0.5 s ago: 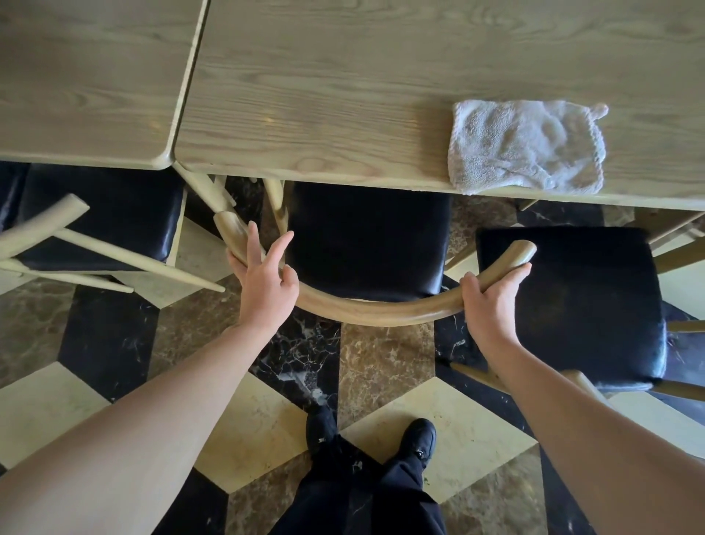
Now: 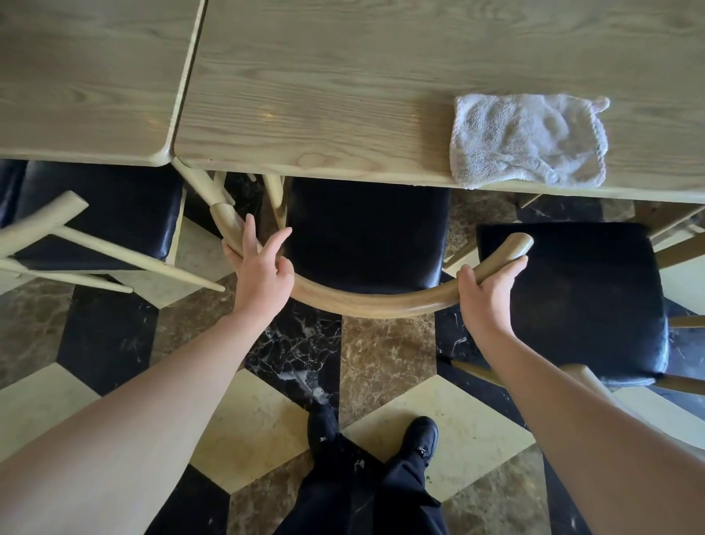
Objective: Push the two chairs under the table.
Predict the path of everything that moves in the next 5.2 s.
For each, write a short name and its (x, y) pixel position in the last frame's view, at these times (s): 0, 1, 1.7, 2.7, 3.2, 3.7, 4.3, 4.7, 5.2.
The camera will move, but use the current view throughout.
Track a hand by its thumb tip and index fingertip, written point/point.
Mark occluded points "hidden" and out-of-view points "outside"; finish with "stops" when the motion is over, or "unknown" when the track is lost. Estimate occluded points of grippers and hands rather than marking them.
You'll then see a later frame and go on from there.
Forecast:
wooden chair with black seat: (576, 302) (576, 302) (577, 308) (562, 305) (551, 288) (544, 275) (542, 265) (543, 257) (544, 255)
left hand: (279, 261)/(288, 232) (444, 382)/(422, 326) outside/(645, 419) (649, 415)/(573, 392) (604, 362)/(557, 338) (590, 330)/(521, 307) (581, 302)/(513, 273) (584, 284)/(518, 259) (583, 276)/(519, 257)
right hand: (465, 268)/(523, 252) (564, 367)/(618, 343) outside outside outside outside outside outside outside

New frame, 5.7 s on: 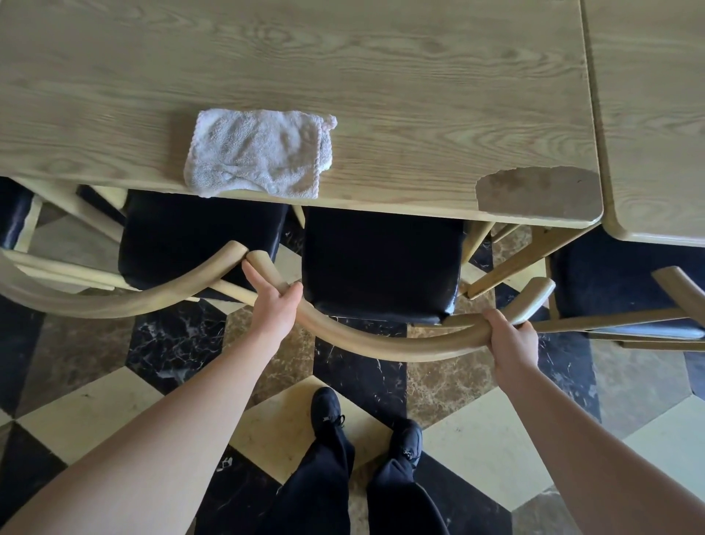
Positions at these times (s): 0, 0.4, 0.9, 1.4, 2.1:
left hand: (296, 281)/(241, 263) (298, 281)/(244, 262) (296, 280)/(243, 261) (295, 279)/(243, 258) (295, 285)/(266, 263)
right hand: (486, 309)/(496, 318) (491, 303)/(501, 313) (490, 302)/(498, 312) (490, 300)/(498, 309) (468, 318)/(499, 329)

